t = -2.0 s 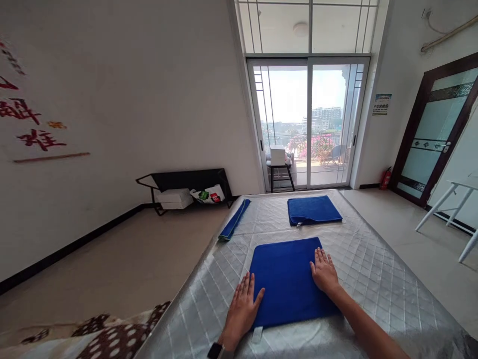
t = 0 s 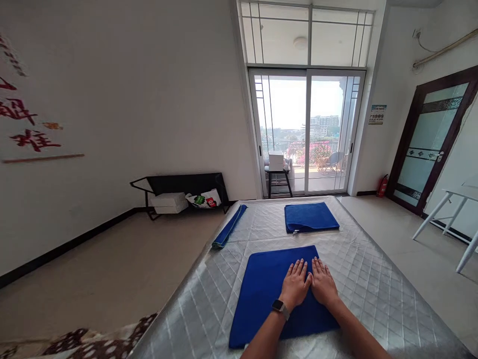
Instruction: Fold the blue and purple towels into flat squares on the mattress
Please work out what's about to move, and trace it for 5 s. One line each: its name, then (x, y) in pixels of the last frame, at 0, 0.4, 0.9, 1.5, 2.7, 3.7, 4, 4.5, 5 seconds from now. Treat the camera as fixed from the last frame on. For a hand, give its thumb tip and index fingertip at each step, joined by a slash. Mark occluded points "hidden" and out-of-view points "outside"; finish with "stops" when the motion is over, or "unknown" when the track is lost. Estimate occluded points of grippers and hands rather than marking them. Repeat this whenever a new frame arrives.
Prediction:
left hand: (309, 274)/(308, 261) (260, 270)/(253, 260) (261, 272)/(254, 261) (260, 276)/(254, 264) (259, 272)/(253, 260) (258, 260)/(248, 253) (277, 261)/(274, 251) (282, 263)/(279, 251) (264, 261)/(255, 253)
right hand: (311, 273)/(311, 258) (309, 272)/(311, 259) (293, 241)/(290, 239) (283, 236)/(282, 230) (302, 254)/(306, 244) (304, 253)/(307, 244) (304, 254)/(307, 244) (304, 254)/(306, 244) (304, 258)/(308, 248)

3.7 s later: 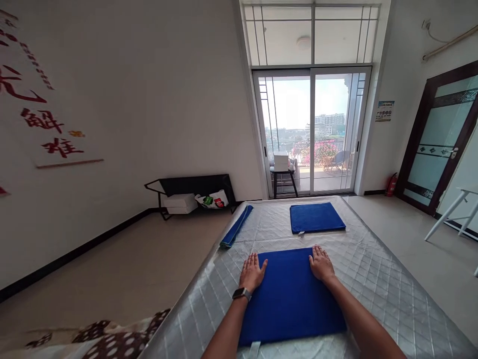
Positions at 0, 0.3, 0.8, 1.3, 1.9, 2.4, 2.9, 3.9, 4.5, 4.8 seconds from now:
left hand: (264, 260)/(254, 254) (283, 261)/(280, 252) (288, 264)/(284, 252) (270, 261)/(261, 253) (321, 268)/(318, 254) (274, 255)/(269, 248) (309, 276)/(310, 262) (266, 283)/(262, 268) (277, 317)/(270, 293) (253, 325)/(248, 302)
right hand: (310, 255)/(312, 245) (310, 255)/(312, 245) (310, 255)/(312, 245) (309, 260)/(314, 249) (313, 268)/(311, 252) unknown

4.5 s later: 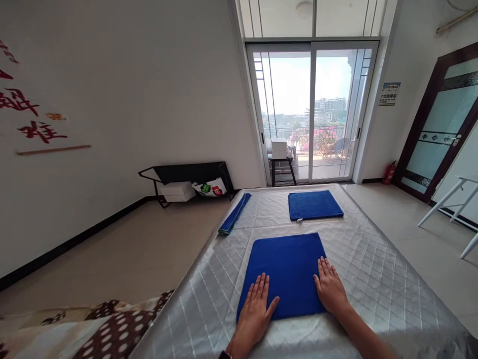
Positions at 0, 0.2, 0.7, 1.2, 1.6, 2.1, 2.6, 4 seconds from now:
folded blue towel: (288, 273) (288, 273) (288, 273) (288, 273) (288, 273) (287, 276) (288, 272) (313, 178)
left hand: (275, 297)/(269, 276) (253, 305)/(247, 285) (314, 299)/(309, 276) (246, 310)/(241, 292) (242, 317)/(248, 307) (241, 320)/(246, 319) (235, 307)/(244, 302) (286, 178)/(289, 177)
right hand: (315, 275)/(316, 259) (316, 274)/(316, 259) (317, 291)/(319, 272) (316, 290)/(319, 272) (322, 293)/(318, 279) (339, 303)/(332, 311) (342, 291)/(333, 292) (340, 171)/(337, 169)

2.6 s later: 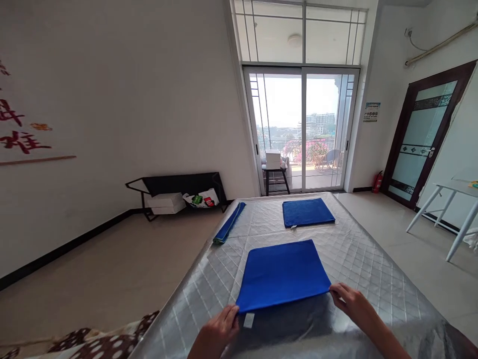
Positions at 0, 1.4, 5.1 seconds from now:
folded blue towel: (284, 273) (305, 185) (307, 211)
blue towel with green trim: (229, 222) (229, 222) (277, 284)
left hand: (231, 314)/(239, 309) (280, 187)/(284, 185) (170, 278)/(196, 273)
right hand: (334, 289)/(326, 292) (330, 179)/(328, 178) (377, 255)/(372, 251)

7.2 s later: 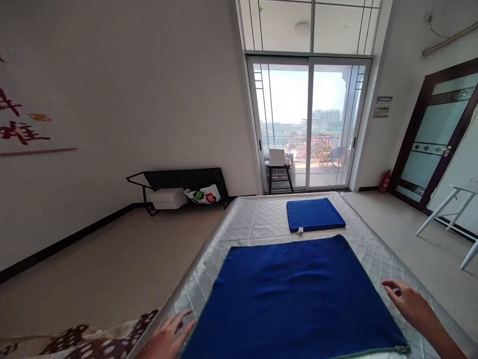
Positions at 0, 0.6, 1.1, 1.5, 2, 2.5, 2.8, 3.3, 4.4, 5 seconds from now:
left hand: (197, 319)/(198, 312) (248, 257)/(247, 246) (244, 254)/(240, 244) (305, 256)/(303, 245) (244, 255)/(242, 246) unknown
right hand: (381, 284)/(376, 285) (333, 245)/(332, 237) (330, 243)/(331, 234) unknown

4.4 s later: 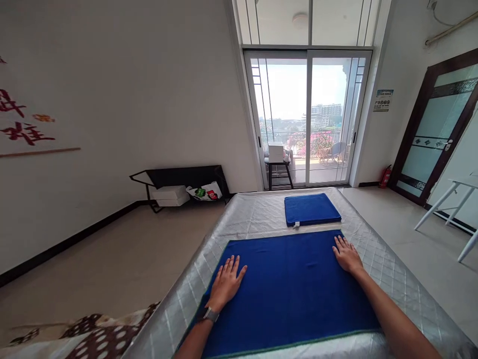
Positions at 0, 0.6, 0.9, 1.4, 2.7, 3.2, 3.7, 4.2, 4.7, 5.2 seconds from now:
left hand: (243, 270)/(242, 259) (226, 270)/(220, 260) (281, 271)/(278, 254) (239, 290)/(240, 277) (227, 273)/(223, 260) (231, 263)/(227, 255) (239, 249)/(233, 242) (254, 247)/(252, 238) (314, 260)/(311, 244) unknown
right hand: (333, 246)/(334, 236) (334, 260)/(336, 248) (334, 264)/(337, 250) (334, 265)/(337, 251) (340, 261)/(340, 249) (329, 238)/(331, 229) stops

